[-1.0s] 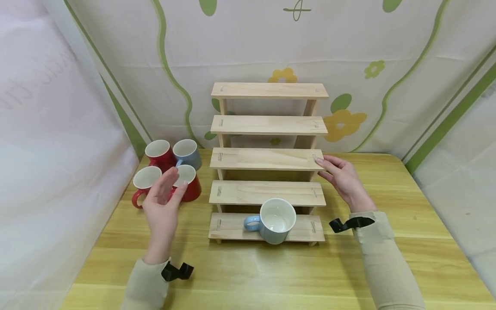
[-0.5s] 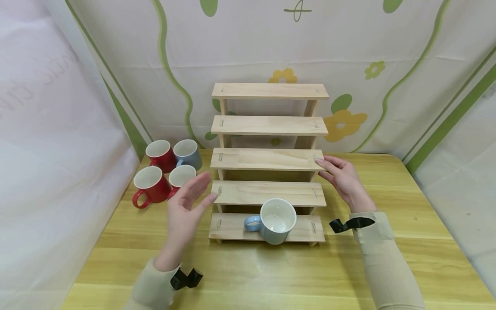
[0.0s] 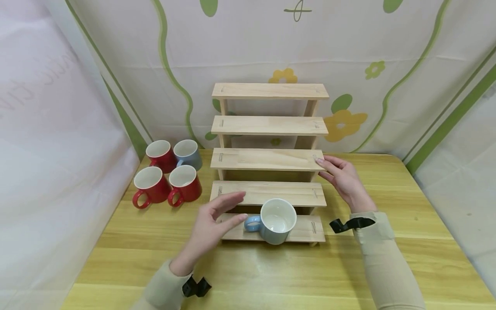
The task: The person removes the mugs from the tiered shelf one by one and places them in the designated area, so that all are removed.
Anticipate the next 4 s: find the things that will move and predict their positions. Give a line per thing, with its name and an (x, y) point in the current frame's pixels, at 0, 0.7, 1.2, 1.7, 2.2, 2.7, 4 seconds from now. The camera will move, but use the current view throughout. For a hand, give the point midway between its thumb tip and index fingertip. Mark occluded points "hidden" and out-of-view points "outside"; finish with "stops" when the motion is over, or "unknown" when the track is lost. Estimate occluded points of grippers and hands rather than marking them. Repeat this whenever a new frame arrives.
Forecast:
light blue mug: (276, 221) (276, 222) (276, 221) (272, 221) (251, 216) (201, 204) (149, 218)
left hand: (244, 206) (258, 225) (257, 224) (252, 227) (228, 226) (175, 221) (134, 237)

